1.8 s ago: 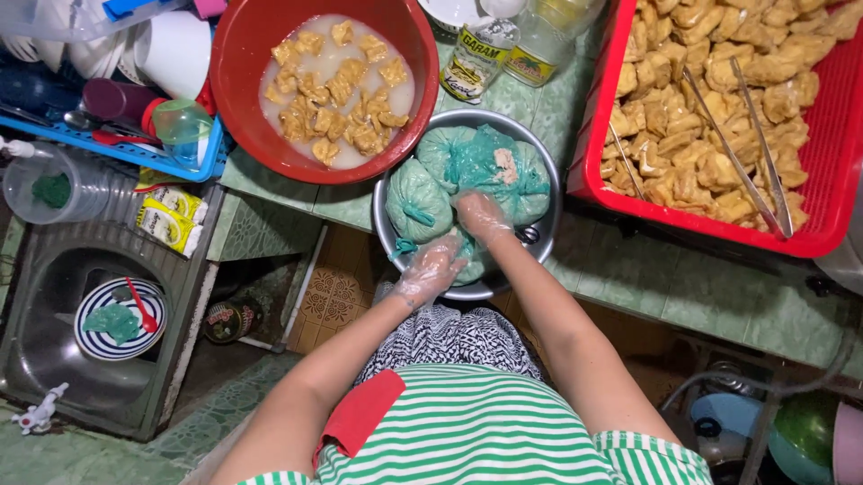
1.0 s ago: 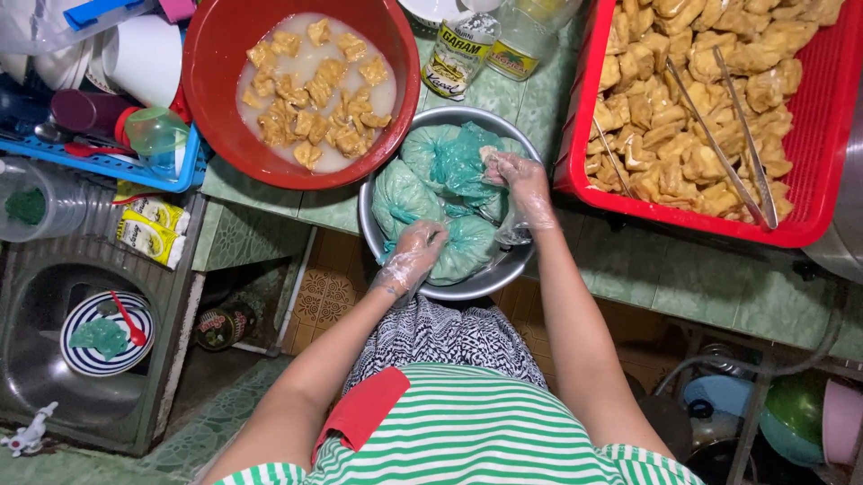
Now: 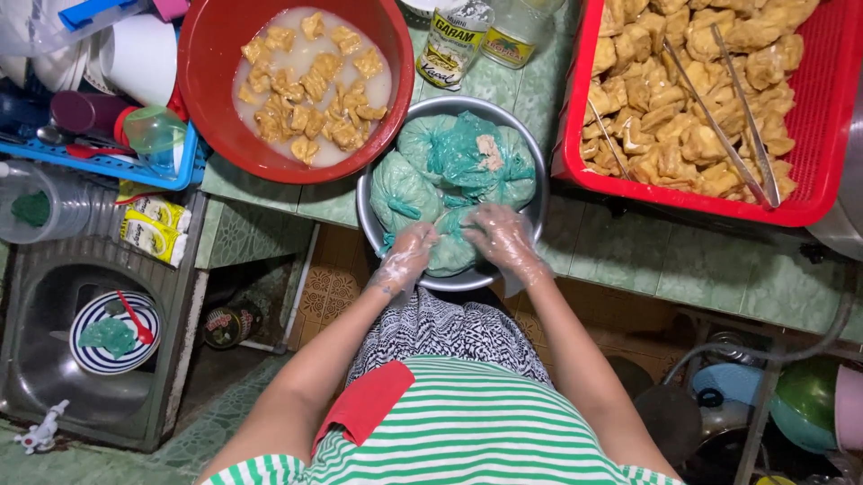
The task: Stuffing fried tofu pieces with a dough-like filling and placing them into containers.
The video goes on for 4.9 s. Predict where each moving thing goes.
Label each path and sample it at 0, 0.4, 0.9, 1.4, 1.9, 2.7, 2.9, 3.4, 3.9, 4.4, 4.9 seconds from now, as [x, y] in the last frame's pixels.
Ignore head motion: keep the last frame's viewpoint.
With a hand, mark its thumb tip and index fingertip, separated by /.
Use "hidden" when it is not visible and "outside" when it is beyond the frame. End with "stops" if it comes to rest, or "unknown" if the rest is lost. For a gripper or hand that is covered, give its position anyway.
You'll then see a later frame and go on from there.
full green bag of dough: [452, 244] [452, 242] [470, 240] [461, 237] [473, 183] [473, 181] [463, 187] [465, 181] [463, 185] [451, 192] [447, 156]
left hand: [440, 238]/[441, 239] [437, 243]/[425, 240] [481, 271]/[470, 212] [461, 230]/[444, 210] [500, 192]/[469, 178] [475, 183]/[446, 167] [441, 197]/[427, 183] [462, 188]/[435, 173] [486, 189]/[451, 184] [456, 193]/[431, 202] [447, 147]/[420, 146]
right hand: [464, 233]/[468, 224] [476, 226]/[481, 223] [509, 229]/[492, 232] [484, 233]/[482, 239] [473, 178]/[489, 172] [461, 170]/[491, 166] [463, 186]/[476, 177] [472, 169]/[482, 175] [457, 185]/[469, 182] [467, 208]/[472, 211] [452, 153]/[466, 167]

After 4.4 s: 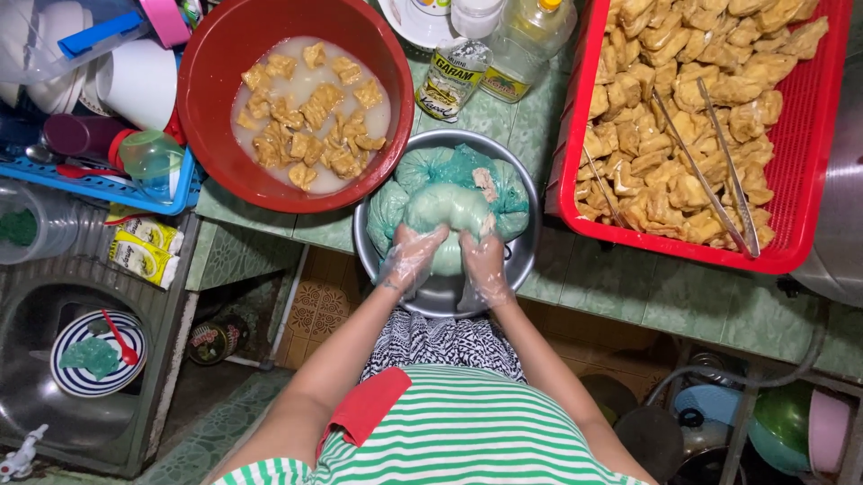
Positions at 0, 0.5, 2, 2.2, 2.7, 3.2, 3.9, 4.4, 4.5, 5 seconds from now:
full green bag of dough: [448, 222] [444, 181] [460, 207] [456, 204] [439, 217] [432, 210] [444, 224] [451, 214] stops
left hand: [454, 227]/[428, 233] [446, 182]/[418, 177] [436, 225]/[472, 220] [447, 211]/[478, 215] [444, 231]/[460, 226] [408, 195]/[408, 190] [470, 218]/[464, 215] [452, 152]/[451, 176] [441, 146]/[443, 167] [448, 184]/[432, 172]
right hand: [463, 237]/[467, 240] [449, 184]/[461, 196] [431, 229]/[445, 223] [434, 228]/[443, 233] [432, 248]/[446, 250] [419, 260]/[424, 263] [479, 234]/[481, 239] [488, 239]/[493, 235] [489, 225]/[495, 215] [506, 220]/[500, 194]

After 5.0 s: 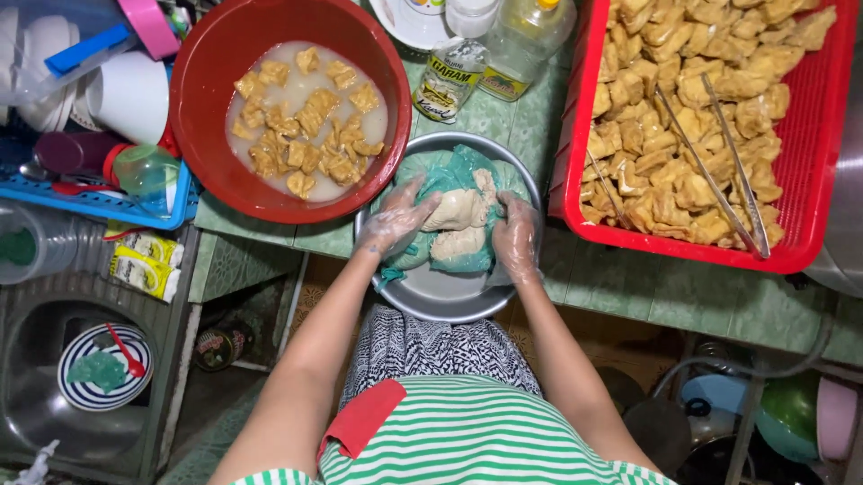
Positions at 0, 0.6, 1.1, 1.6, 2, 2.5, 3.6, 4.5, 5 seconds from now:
torn, nearly empty green plastic bag: [479, 175] [478, 176] [499, 178] [451, 174] [504, 172] [495, 164] [462, 208] [480, 187] [464, 190]
left hand: [446, 189]/[430, 176] [439, 171]/[436, 172] [443, 166]/[440, 171] [429, 149]/[443, 145] [425, 193]/[422, 167] [414, 160]/[435, 155] [481, 140]/[485, 144] [494, 136]/[488, 122] [459, 113]/[471, 130]
right hand: [507, 222]/[500, 196] [490, 159]/[492, 158] [534, 167]/[526, 163] [428, 202]/[434, 186] [549, 168]/[536, 161] [547, 147]/[542, 137] [475, 154]/[470, 135] [481, 157]/[466, 160] [468, 188]/[476, 203]

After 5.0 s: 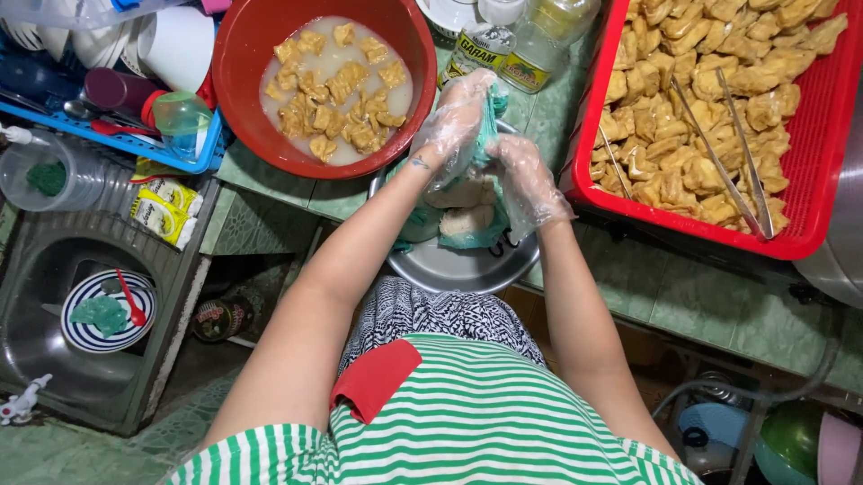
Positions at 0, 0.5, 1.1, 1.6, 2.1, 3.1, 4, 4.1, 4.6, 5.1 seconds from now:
full green bag of dough: [467, 206] [467, 206] [467, 206] [467, 206] [467, 206] [467, 206] [468, 199] [472, 196] [469, 192] [471, 188]
torn, nearly empty green plastic bag: [485, 124] [454, 118] [447, 119] [460, 146] [429, 174] [11, 392] stops
left hand: [485, 78]/[495, 96] [430, 80]/[430, 85] [423, 77]/[434, 68] [424, 92]/[428, 106] [402, 136]/[409, 150] [32, 261]/[47, 267] [456, 210]/[453, 152] [458, 205]/[457, 144] [462, 206]/[468, 145] [456, 182]/[463, 140]
right hand: [487, 145]/[493, 160] [489, 161]/[476, 168] [450, 183]/[469, 142] [483, 165]/[489, 133] [453, 184]/[450, 161] [470, 215]/[486, 166] [509, 149]/[506, 152] [516, 149]/[512, 154] [479, 204]/[495, 153] [486, 174]/[493, 147]

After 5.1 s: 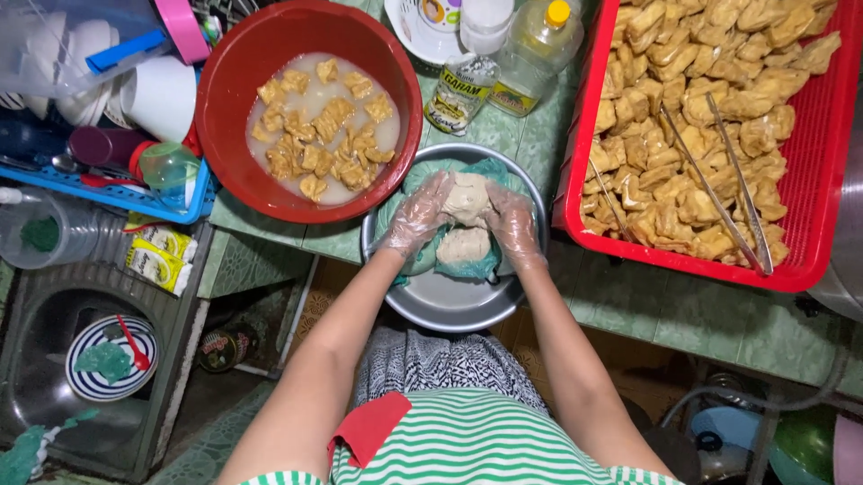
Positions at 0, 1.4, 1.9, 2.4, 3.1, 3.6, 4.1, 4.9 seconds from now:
fried tofu piece: hidden hidden hidden hidden hidden hidden [339, 130] [326, 152]
left hand: [451, 216]/[455, 175] [342, 115]/[337, 93] [355, 114]/[339, 97] [357, 100]/[350, 112] [322, 57]/[326, 94] [322, 61]/[318, 79] [339, 118]/[324, 107] [326, 143]/[320, 133]
right hand: [481, 210]/[486, 182] [485, 241]/[493, 221] [487, 234]/[493, 218] [493, 237]/[501, 220] [500, 239]/[510, 219] [504, 232]/[511, 215] [473, 231]/[490, 216] [480, 223]/[481, 211]

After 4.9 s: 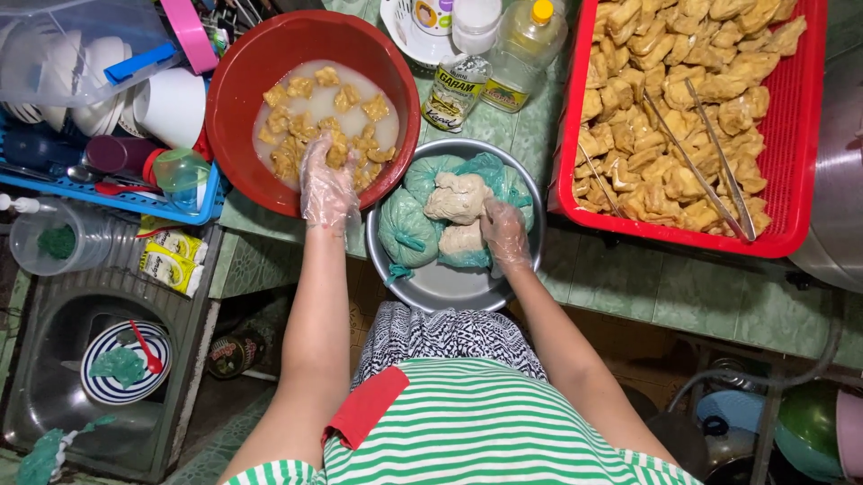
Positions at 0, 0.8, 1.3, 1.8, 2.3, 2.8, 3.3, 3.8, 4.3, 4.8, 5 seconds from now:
fried tofu piece: [334, 148] [353, 140] [348, 157] [345, 159] [364, 151] [388, 154] [372, 158] [433, 157] [444, 159] [453, 163] [460, 162]
small lump of pale dough: hidden [512, 226] [490, 216] [504, 221] [497, 216] [500, 205] [496, 200] [462, 159] [455, 160] [461, 165] [459, 171]
left hand: [335, 139]/[328, 131] [366, 150]/[340, 118] [348, 137]/[339, 138] [348, 162]/[335, 138] [373, 146]/[363, 141] [390, 151]/[388, 149] [369, 154]/[350, 142] [428, 156]/[422, 151] [445, 162]/[439, 144] [457, 164]/[455, 141] [461, 160]/[462, 136]
right hand: [482, 215]/[483, 204] [525, 209]/[521, 211] [473, 220]/[483, 206] [495, 213]/[498, 207] [497, 194]/[498, 193] [511, 186]/[495, 181] [498, 204]/[499, 183] [463, 170]/[461, 139] [460, 174]/[457, 153] [471, 174]/[469, 158] [469, 182]/[464, 172]

